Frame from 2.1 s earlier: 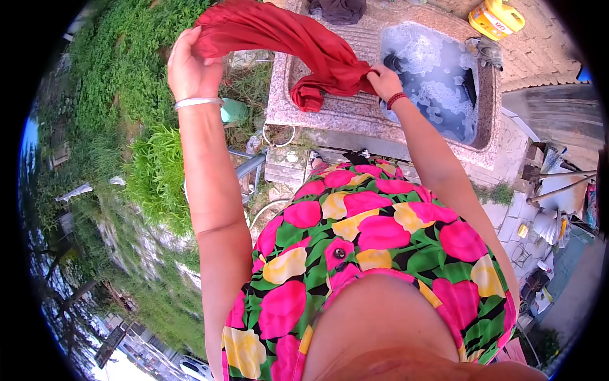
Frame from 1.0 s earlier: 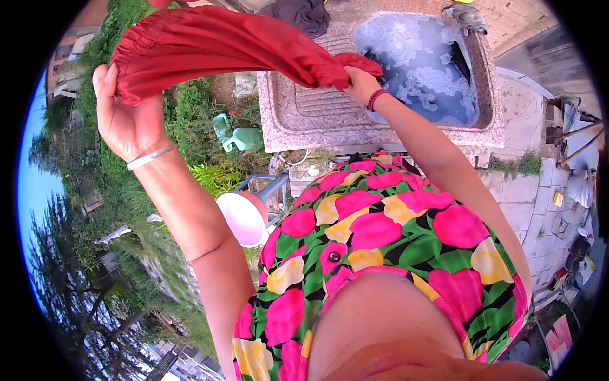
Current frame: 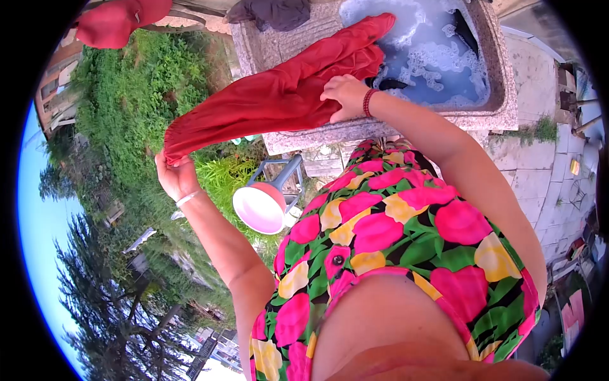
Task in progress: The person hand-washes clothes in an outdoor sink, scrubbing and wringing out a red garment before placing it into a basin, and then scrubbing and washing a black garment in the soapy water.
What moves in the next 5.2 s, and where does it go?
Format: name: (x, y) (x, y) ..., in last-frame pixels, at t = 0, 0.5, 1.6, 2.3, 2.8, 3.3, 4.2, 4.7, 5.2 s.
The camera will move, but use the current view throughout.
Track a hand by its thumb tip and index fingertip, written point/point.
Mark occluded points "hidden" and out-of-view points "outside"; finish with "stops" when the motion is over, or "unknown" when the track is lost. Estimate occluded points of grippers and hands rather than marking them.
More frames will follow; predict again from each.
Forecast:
red trousers: (281, 93) (274, 85) (279, 91) (267, 93) (295, 91) (311, 92) (308, 93) (311, 90) (302, 103)
left hand: (162, 152)/(160, 158) (165, 164)/(166, 162) (189, 152)/(183, 151) (309, 54)/(305, 50) (285, 92)/(280, 84) (290, 93)/(286, 87) (291, 94)/(287, 93) stops
right hand: (335, 115)/(328, 99) (324, 22)/(325, 30) (358, 40)/(362, 46) (320, 39)/(323, 38) (325, 66)/(325, 67) (312, 146)/(309, 153) (251, 283)/(236, 293) (326, 138)/(326, 135) (322, 112)/(323, 102)

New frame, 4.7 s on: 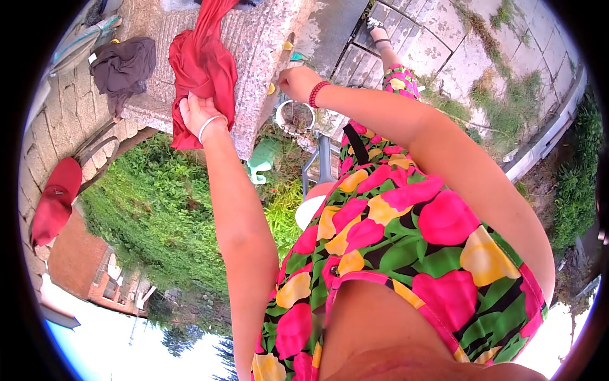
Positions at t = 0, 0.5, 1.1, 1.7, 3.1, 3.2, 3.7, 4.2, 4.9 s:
red trousers: (203, 69) (211, 86) (209, 80) (184, 106) (197, 63) (181, 56) (189, 96) (182, 108) (202, 67)
yellow soap bar: (271, 89) hidden hidden (167, 89) (170, 74) (172, 71) (180, 52) (156, 90) (223, 12)
left hand: (192, 91)/(189, 95) (191, 92)/(189, 92) (192, 90)/(185, 96) (207, 73)/(191, 75) (172, 122)/(191, 92) (170, 123)/(185, 94) (192, 71)/(183, 79) (181, 74)/(170, 76) (206, 99)/(199, 100)
right hand: (283, 86)/(281, 86) (248, 73)/(240, 66) (266, 75)/(251, 73) (169, 95)/(145, 107) (173, 83)/(157, 81) (184, 92)/(171, 105) (167, 61)/(160, 54) (155, 96)/(146, 100) (224, 8)/(228, 30)

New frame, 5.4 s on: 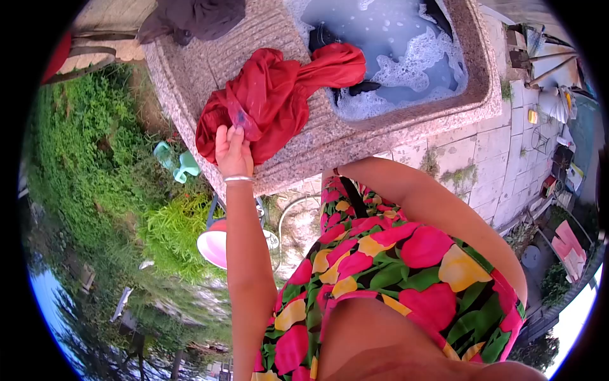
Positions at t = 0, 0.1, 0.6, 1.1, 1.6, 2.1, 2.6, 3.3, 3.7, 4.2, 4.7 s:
red trousers: (266, 100) (269, 94) (270, 95) (263, 104) (270, 181) (331, 166) (350, 137) (359, 159) (346, 170) (338, 143) (345, 150)
left hand: (240, 130)/(229, 132) (239, 130)/(229, 134) (240, 130)/(230, 133) (241, 125)/(230, 114) (220, 171)/(185, 123) (250, 85)/(250, 72) (288, 35)/(305, 30) outside (265, 12)/(289, 4) outside outside
right hand: (314, 167)/(309, 157) (311, 162)/(307, 151) (300, 151)/(301, 143) (357, 181)/(368, 182) (205, 108)/(223, 122) (264, 65)/(290, 109) (247, 14)/(288, 38) (253, 3)/(307, 33) (190, 100)/(250, 85) outside outside

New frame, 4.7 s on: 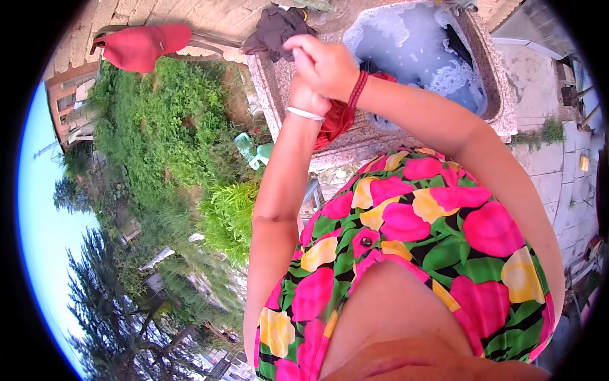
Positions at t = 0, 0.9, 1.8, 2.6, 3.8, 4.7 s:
red trousers: (337, 116) (357, 101) (353, 102) (347, 87) (352, 89) (299, 143)
left hand: (317, 55)/(328, 53) (334, 62)/(344, 58) (343, 83)/(352, 72) (302, 82)/(303, 76) (323, 74)/(326, 67) (345, 66)/(343, 70)
right hand: (296, 55)/(290, 47) (327, 32)/(322, 26) (354, 74)/(362, 86) (380, 43)/(367, 47) (359, 53)/(360, 51) (308, 87)/(299, 80)

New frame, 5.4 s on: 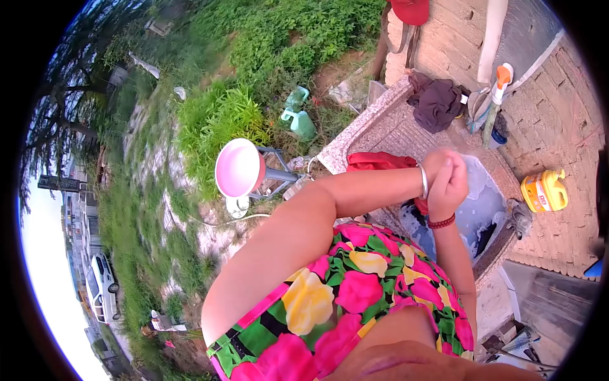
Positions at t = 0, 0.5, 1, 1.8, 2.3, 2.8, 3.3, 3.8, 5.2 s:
red trousers: (385, 163) (388, 163) (384, 156) (390, 158) (400, 160) (424, 193) (462, 201) (412, 194) (437, 186)
left hand: (456, 171)/(453, 171) (452, 172)/(456, 178) (452, 164)/(446, 168) (457, 157)/(457, 161) (444, 179)/(446, 178) (458, 177)/(459, 184) (498, 197)/(497, 194) (448, 197)/(445, 196) (469, 206)/(468, 210)
right hand: (450, 160)/(448, 149) (464, 150)/(462, 145) (444, 156)/(443, 148) (469, 142)/(468, 136) (459, 153)/(461, 145) (466, 167)/(470, 163) (508, 196)/(500, 197) (453, 214)/(455, 215) (476, 194)/(469, 203)

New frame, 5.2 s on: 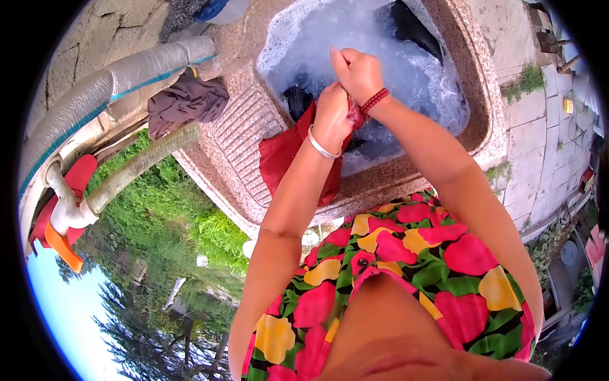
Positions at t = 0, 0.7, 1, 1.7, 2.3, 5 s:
red trousers: (295, 152) (334, 131) (326, 141) (291, 161) (272, 144) hidden
left hand: (351, 78)/(357, 78) (346, 63)/(330, 47) (336, 101)/(324, 81) (232, 184)/(246, 172) (240, 180)/(233, 175) unknown
right hand: (330, 58)/(344, 73) (349, 54)/(351, 36) (362, 64)/(363, 59) (400, 23)/(405, 20) (282, 160)/(275, 139) unknown

